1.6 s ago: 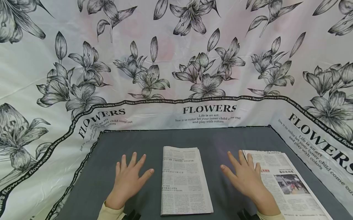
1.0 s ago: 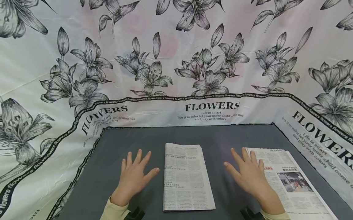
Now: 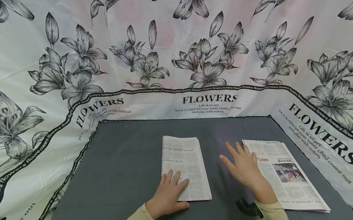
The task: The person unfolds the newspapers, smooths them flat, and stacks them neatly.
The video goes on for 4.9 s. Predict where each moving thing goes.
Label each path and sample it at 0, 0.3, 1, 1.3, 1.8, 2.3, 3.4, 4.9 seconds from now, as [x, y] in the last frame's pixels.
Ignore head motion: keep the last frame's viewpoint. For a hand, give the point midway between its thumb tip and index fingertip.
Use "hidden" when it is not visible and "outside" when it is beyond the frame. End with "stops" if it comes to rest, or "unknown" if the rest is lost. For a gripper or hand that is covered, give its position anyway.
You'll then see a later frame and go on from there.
newspaper with red masthead and orange page: [185, 167] [185, 167] [185, 167] [185, 167] [184, 166] [185, 167] [165, 165] [171, 162]
left hand: [192, 191] [191, 190] [191, 190] [191, 191] [190, 186] [173, 169] [141, 181] [172, 164]
right hand: [225, 149] [224, 151] [213, 174] unknown

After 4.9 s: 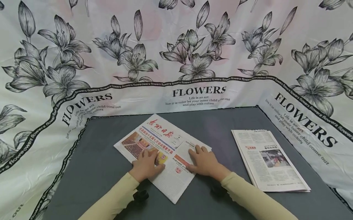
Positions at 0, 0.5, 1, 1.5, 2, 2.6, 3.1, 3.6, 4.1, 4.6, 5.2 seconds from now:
newspaper with red masthead and orange page: [163, 155] [172, 151] [172, 149] [172, 148] [173, 149] [172, 149] [172, 149] [172, 148] [167, 148] [144, 147] [143, 151]
left hand: [164, 157] [176, 146] [176, 145] [190, 158] [204, 175] [197, 164] [191, 158] [187, 154] [142, 140] [103, 158] [99, 169]
right hand: [190, 158] [190, 179] [191, 175] [202, 156] [208, 156] [208, 155] [206, 156] stops

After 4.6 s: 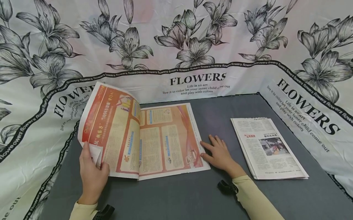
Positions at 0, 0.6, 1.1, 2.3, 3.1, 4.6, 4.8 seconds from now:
newspaper with red masthead and orange page: [141, 139] [141, 142] [139, 143] [147, 152] [165, 155] stops
left hand: [99, 151] [96, 162] [109, 158] [156, 139] [178, 155] [128, 147] [131, 158]
right hand: [204, 148] [203, 148] [200, 142] [182, 161] [185, 155] stops

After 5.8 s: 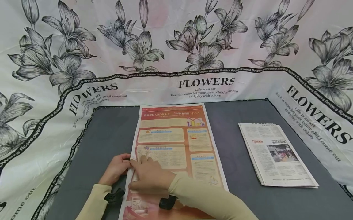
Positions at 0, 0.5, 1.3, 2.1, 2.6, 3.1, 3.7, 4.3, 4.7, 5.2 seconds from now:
newspaper with red masthead and orange page: [175, 155] [175, 155] [173, 156] [177, 155] [173, 152] [166, 152] stops
newspaper with single color photo: [274, 153] [274, 153] [274, 153] [274, 153] [274, 153] [274, 153] [274, 153] [284, 147] stops
left hand: [138, 159] [138, 157] [139, 159] [109, 162] [90, 166] [83, 161] [92, 150] [135, 154] stops
right hand: [134, 171] [136, 166] [153, 148] [216, 108] [256, 124] [255, 155] [259, 146] [260, 151] [256, 147] [260, 146]

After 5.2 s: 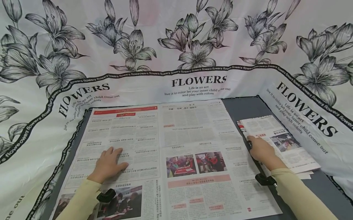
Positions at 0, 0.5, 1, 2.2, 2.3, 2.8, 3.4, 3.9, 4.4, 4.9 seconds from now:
newspaper with single color photo: [277, 143] [277, 142] [278, 142] [275, 141] [274, 141] [265, 135] [203, 119] [175, 145] stops
folded newspaper with bold headline and blue photos: [270, 149] [268, 149] [255, 145] stops
right hand: [253, 142] [237, 137] [219, 145] [299, 147] [298, 146] [281, 136] [222, 122] [192, 145] [193, 139] [160, 162]

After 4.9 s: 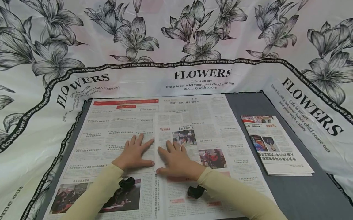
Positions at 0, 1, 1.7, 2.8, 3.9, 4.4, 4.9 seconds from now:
newspaper with single color photo: [176, 141] [177, 140] [179, 139] [195, 138] [198, 139] [196, 137] [195, 138]
right hand: [161, 157] [163, 152] [186, 133] [234, 140] [232, 144] [230, 144] [229, 146]

